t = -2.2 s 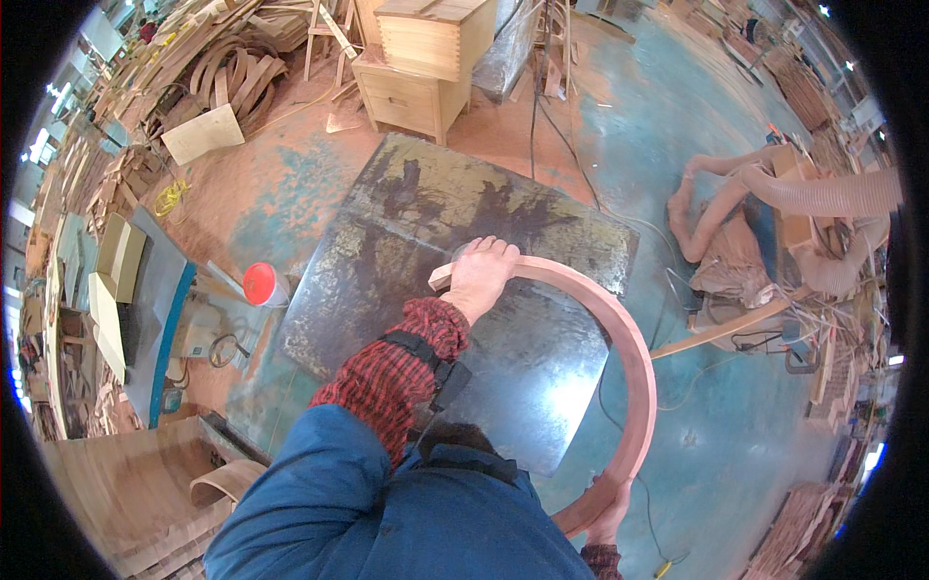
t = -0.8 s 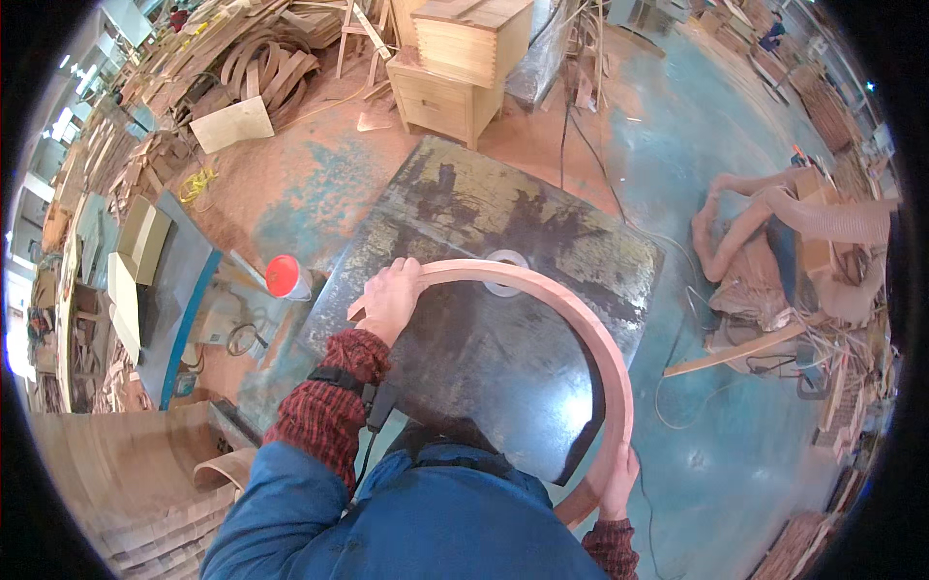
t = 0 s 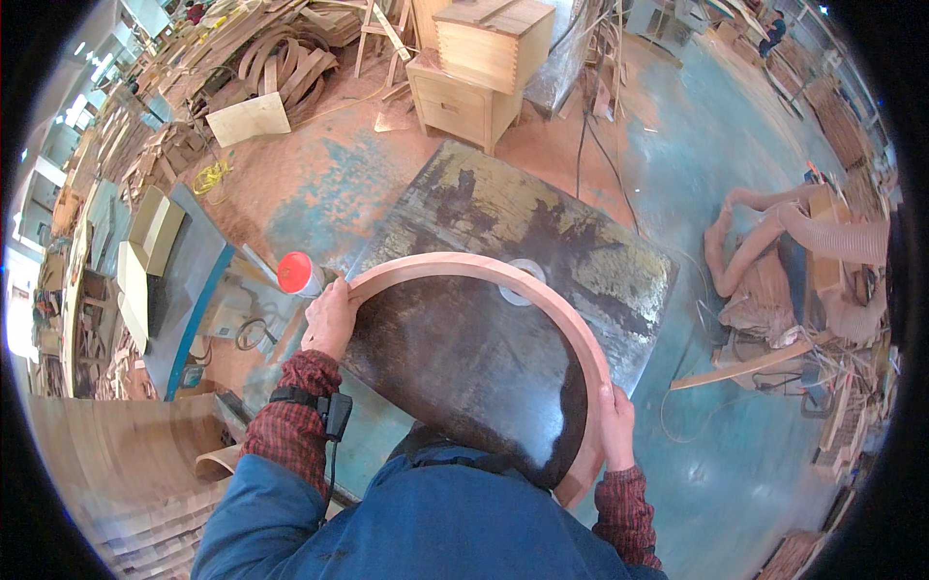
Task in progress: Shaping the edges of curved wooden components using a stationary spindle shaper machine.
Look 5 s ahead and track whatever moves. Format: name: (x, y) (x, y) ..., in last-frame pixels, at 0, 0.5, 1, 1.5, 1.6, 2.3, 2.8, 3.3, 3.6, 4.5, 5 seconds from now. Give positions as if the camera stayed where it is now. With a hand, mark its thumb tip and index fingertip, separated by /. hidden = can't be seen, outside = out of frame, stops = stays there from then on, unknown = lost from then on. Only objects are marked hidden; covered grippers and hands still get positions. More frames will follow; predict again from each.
curved wooden arch piece: (515, 280) (506, 271) (505, 276) (461, 262) (453, 259) (368, 211) (415, 178) (470, 208) (486, 209) stops
left hand: (358, 298)/(344, 292) (345, 297)/(333, 291) (341, 323)/(325, 321) (308, 352)/(293, 354) (304, 358)/(288, 361) (276, 356)/(264, 366) (303, 315)/(294, 322) (341, 267)/(330, 275) (280, 261)/(274, 266) (330, 469)/(340, 477) (379, 567)/(385, 568)
right hand: (606, 389)/(604, 383) (598, 388)/(603, 373) (607, 444)/(619, 426) (599, 392)/(607, 371) (593, 380)/(601, 359) (514, 258)/(518, 239) (583, 246)/(586, 232) (521, 368)/(514, 348) (353, 558)/(348, 557) (304, 443)/(311, 456) (283, 463)/(289, 469)

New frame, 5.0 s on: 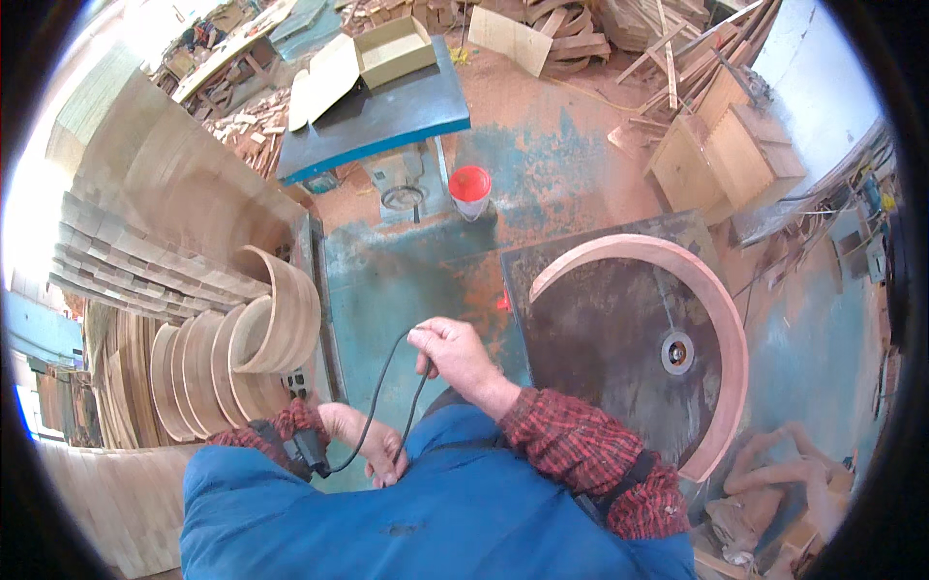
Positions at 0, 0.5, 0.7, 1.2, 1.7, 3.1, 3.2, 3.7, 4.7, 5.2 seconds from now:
curved wooden arch piece: (705, 281) (705, 281) (705, 281) (705, 281) (705, 281) (731, 339) (730, 338) (715, 303) (688, 397) (682, 383)
left hand: (394, 483)/(390, 485) (383, 477)/(383, 481) (376, 504)/(378, 504) (378, 483)/(386, 484) (373, 467)/(392, 468) (617, 265)/(629, 234) (614, 261)/(623, 232) (590, 263)/(579, 251) (564, 267)/(577, 246) (581, 227)/(585, 189)
right hand: (414, 334)/(408, 342) (368, 413)/(377, 420) (388, 373)/(387, 392) (407, 304)/(395, 325) (453, 265)/(441, 284) (638, 523)/(662, 524) (634, 523)/(656, 524) (711, 463)/(719, 466) (732, 438)/(707, 445) (738, 421)/(709, 442)

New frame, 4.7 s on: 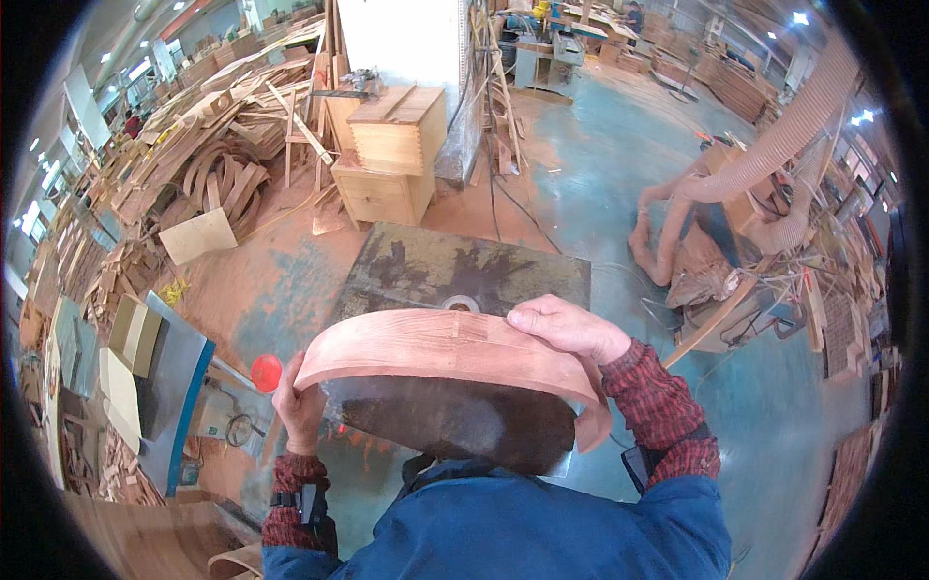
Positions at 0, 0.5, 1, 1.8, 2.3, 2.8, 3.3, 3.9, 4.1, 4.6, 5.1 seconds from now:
curved wooden arch piece: (450, 342) (395, 359) (243, 520) outside (392, 572) (539, 349) (636, 428) (623, 413) (613, 401) (611, 381) (617, 386)
left hand: (312, 375)/(300, 357) (285, 348)/(262, 327) (251, 487)/(266, 457) outside (351, 559)/(359, 545) (380, 386)/(368, 372) (514, 341)/(522, 327) (522, 319)/(522, 310) (519, 315)/(521, 308) (514, 303)/(514, 299) (508, 307)/(508, 304)
right hand: (510, 316)/(511, 340) (455, 324)/(467, 354) (310, 441)/(315, 442) (338, 527)/(285, 529) (503, 499)/(476, 469) (624, 433)/(623, 403) (615, 539)/(624, 521) (605, 519)/(609, 509) (588, 525)/(593, 516) (566, 536)/(570, 530) (566, 533)/(575, 527)

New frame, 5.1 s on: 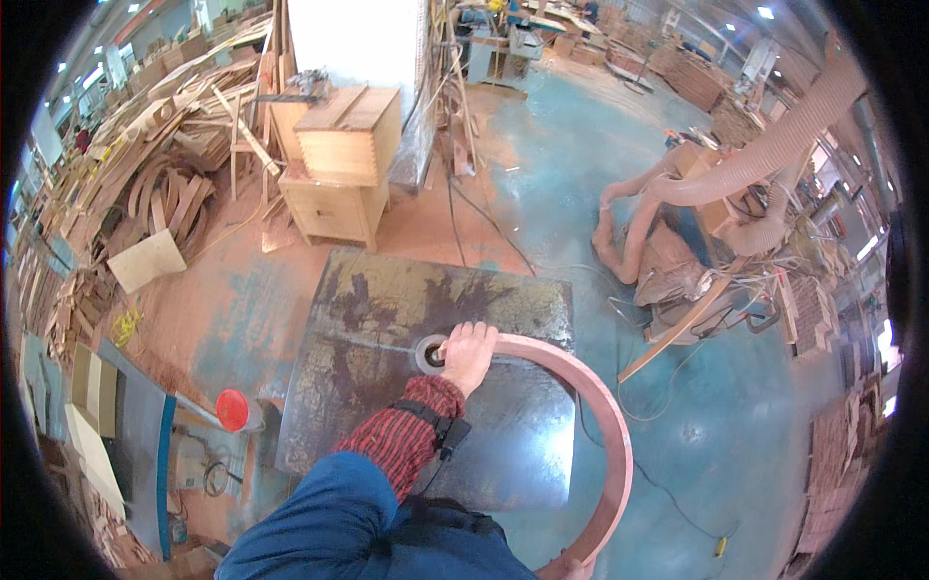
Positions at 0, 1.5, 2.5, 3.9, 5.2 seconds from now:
curved wooden arch piece: (613, 420) (605, 415) (586, 408) (539, 387) (463, 364)
left hand: (490, 344)/(489, 339) (477, 352)/(476, 346) (444, 360)/(441, 347) (367, 385)/(361, 378) (306, 427)/(293, 425)
right hand: (571, 554)/(577, 546) (576, 555)/(580, 544) (588, 542)/(585, 533) (595, 503)/(584, 501) (576, 448)/(573, 442)

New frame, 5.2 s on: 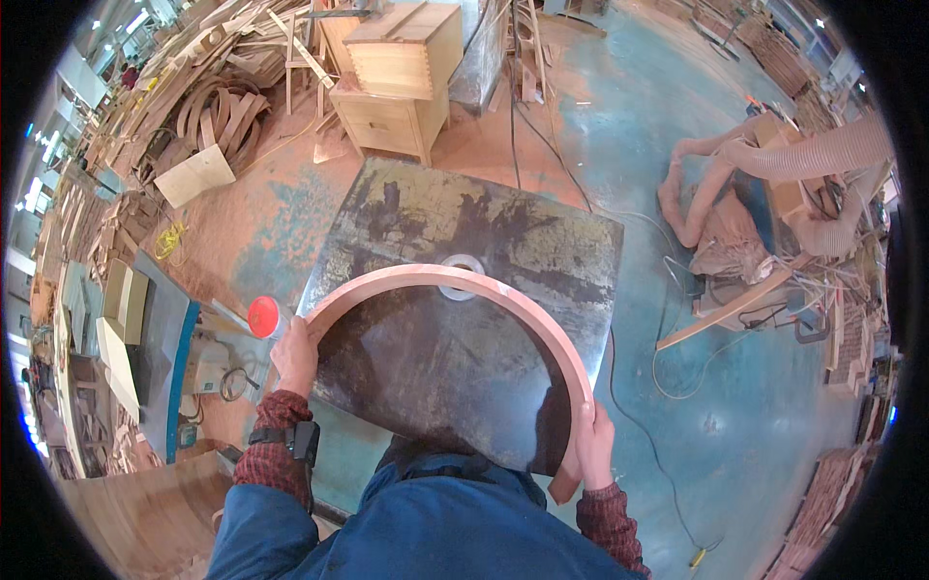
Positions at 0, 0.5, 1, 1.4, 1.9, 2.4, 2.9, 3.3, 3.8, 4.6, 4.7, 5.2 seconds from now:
curved wooden arch piece: (486, 286) (472, 273) (465, 274) (477, 277) (489, 285) (486, 282) (450, 268) (422, 266) (383, 261) (308, 239) (291, 228) (257, 264)
left hand: (314, 332)/(302, 328) (307, 325)/(295, 324) (299, 334)/(289, 330) (291, 338)/(286, 327) (337, 337)/(319, 322) (345, 337)/(328, 327) (300, 362)/(287, 360) (286, 397)/(272, 397) (276, 410)/(261, 412) (254, 402)/(247, 409) (252, 390)/(246, 398) (252, 420)/(248, 432)
right hand: (589, 407)/(588, 399) (583, 409)/(591, 393) (576, 441)/(591, 419) (565, 423)/(580, 403) (555, 401)/(571, 378) (558, 394)/(572, 370) (558, 378)/(565, 362) (568, 370)/(574, 347) (533, 336)/(536, 310) (458, 263)/(455, 240) (442, 237)/(438, 215) (388, 209)/(386, 227)

